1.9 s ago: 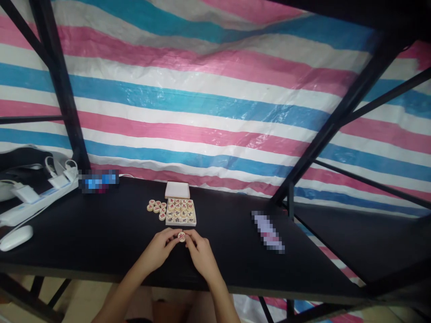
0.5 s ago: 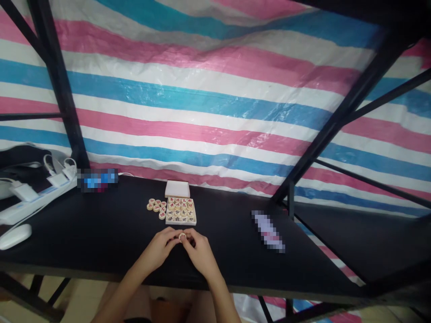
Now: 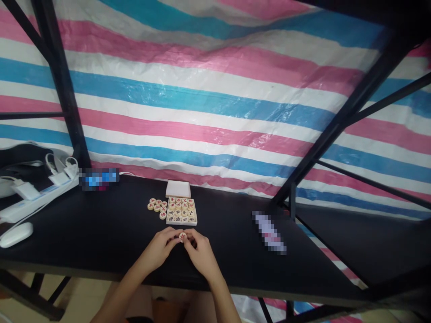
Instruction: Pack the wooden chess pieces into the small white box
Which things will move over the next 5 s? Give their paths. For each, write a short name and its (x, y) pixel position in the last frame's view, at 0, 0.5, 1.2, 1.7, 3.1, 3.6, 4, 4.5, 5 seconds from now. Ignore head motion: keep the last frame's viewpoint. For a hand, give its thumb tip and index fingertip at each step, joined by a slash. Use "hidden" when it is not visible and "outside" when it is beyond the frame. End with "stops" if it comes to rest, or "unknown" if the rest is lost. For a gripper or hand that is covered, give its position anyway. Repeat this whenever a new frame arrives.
round wooden chess piece: (182, 237) (182, 234) (183, 236) (183, 236) (192, 211) stops
round wooden chess piece: (163, 215) (163, 215) (163, 215) (163, 215) (163, 215) (169, 236) (181, 236) stops
left hand: (181, 238)/(188, 234) (179, 237)/(183, 235) (182, 235)/(184, 234) (183, 240)/(188, 233) (161, 223)/(166, 215) (167, 238)/(171, 237) (179, 242)/(183, 233) stops

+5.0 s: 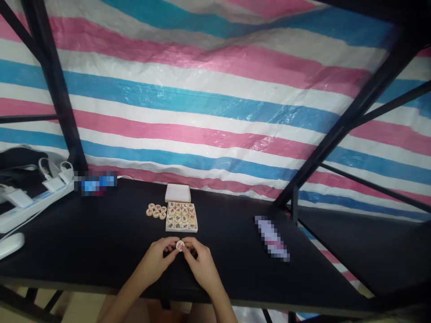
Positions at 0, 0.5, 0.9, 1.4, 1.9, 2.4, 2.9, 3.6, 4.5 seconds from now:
round wooden chess piece: (180, 245) (178, 245) (180, 242) (181, 242) (179, 249) (185, 217) stops
round wooden chess piece: (149, 213) (149, 213) (149, 213) (149, 213) (149, 213) (149, 213) (149, 213) (179, 248) (181, 248)
left hand: (177, 249)/(182, 242) (177, 250)/(181, 249) (177, 245)/(181, 242) (178, 245)/(183, 245) (181, 251)/(180, 251) (183, 219)/(183, 222) (156, 215)/(158, 210) (177, 252)/(180, 249) (179, 250)/(183, 245)

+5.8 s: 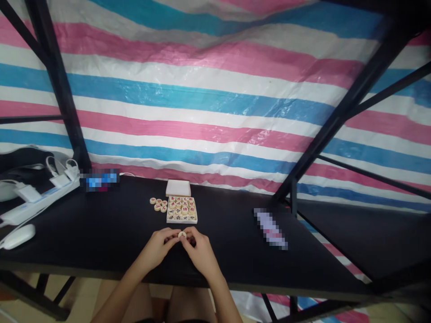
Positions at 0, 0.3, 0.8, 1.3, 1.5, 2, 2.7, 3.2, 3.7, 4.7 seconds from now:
round wooden chess piece: (182, 235) (181, 235) (181, 234) (182, 232) (182, 234) (180, 236) (181, 238) (177, 209) stops
round wooden chess piece: (157, 207) (157, 207) (157, 207) (157, 207) (157, 207) (157, 207) (157, 207) (158, 208) (158, 209) (180, 240)
left hand: (179, 237)/(185, 234) (180, 237)/(186, 233) (178, 237)/(184, 231) (177, 233)/(180, 223) (178, 233)/(181, 232) (180, 238)/(183, 232) (181, 240)/(182, 240) (179, 210)/(179, 213) (162, 209)/(165, 208) (179, 244)/(186, 228)

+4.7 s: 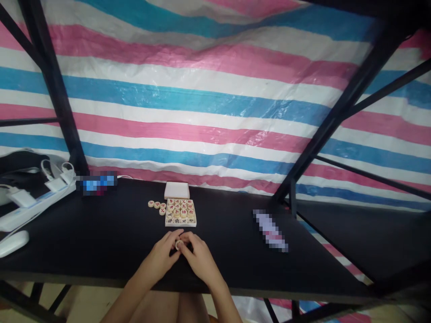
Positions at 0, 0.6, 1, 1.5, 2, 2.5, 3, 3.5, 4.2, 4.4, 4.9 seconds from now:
round wooden chess piece: (178, 244) (178, 241) (181, 241) (180, 242) (180, 240) (181, 241) (181, 238) (179, 239) (170, 222) (169, 213) (170, 212)
left hand: (179, 249)/(185, 231) (180, 245)/(181, 239) (182, 243)/(180, 247) (182, 245)/(184, 241) (180, 243)/(181, 236) (180, 241)/(183, 240) (178, 240)/(181, 235) (179, 243)/(181, 235) (173, 225)/(175, 223) (171, 217)/(173, 216) (148, 207)/(153, 202)
right hand: (181, 243)/(178, 242) (183, 240)/(178, 238) (185, 239)/(181, 236) (184, 239)/(180, 242) (182, 242)/(179, 237) (182, 240)/(180, 239) (184, 240)/(179, 236) (183, 242)/(177, 237) (186, 242)/(183, 230) (186, 240)/(183, 231) (186, 240)/(182, 236)

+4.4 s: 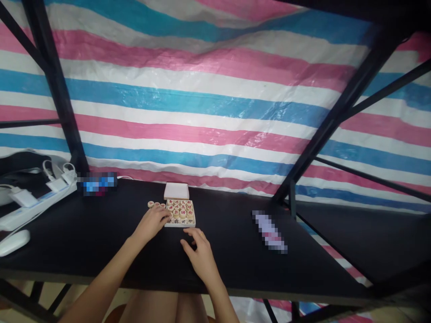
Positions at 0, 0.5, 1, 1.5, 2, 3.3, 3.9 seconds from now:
round wooden chess piece: (150, 205) (151, 204) (176, 238) (181, 241) (179, 239) (179, 231) (191, 219)
left hand: (170, 217)/(173, 217) (148, 207)/(153, 203) (175, 243)/(180, 235) (181, 239)/(184, 237) (177, 241)/(180, 240) (175, 237)/(179, 228) (158, 203)/(161, 201)
right hand: (185, 240)/(182, 232) (185, 240)/(181, 236) (182, 240)/(178, 236) (186, 238)/(181, 236) (184, 237)/(181, 234) (182, 234)/(179, 230) (193, 222)/(191, 217)

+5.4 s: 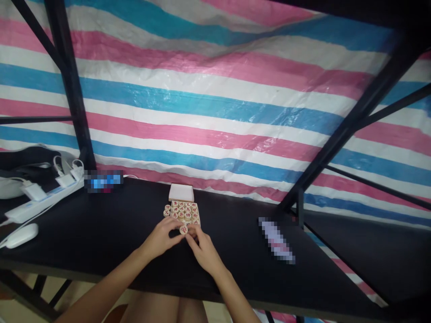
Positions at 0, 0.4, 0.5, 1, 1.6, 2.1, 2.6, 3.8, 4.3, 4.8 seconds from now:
round wooden chess piece: (183, 230) (186, 235) (186, 236) (186, 238) (186, 235) (186, 236) (187, 238) (187, 228) (188, 222) (188, 221)
left hand: (182, 233)/(185, 227) (185, 236)/(189, 232) (186, 235)/(189, 232) (185, 235)/(189, 239) (183, 233)/(186, 239) (183, 236)/(187, 239) (186, 239)/(186, 241) (185, 232)/(188, 226) (188, 224)/(190, 226) (162, 210)/(166, 207)
right hand: (188, 235)/(184, 230) (189, 233)/(185, 232) (189, 234)/(187, 237) (187, 239)/(182, 230) (189, 236)/(186, 233) (189, 237)/(184, 232) (188, 240)/(186, 239) (196, 238)/(193, 230) (197, 238)/(192, 234) (194, 239)/(189, 234)

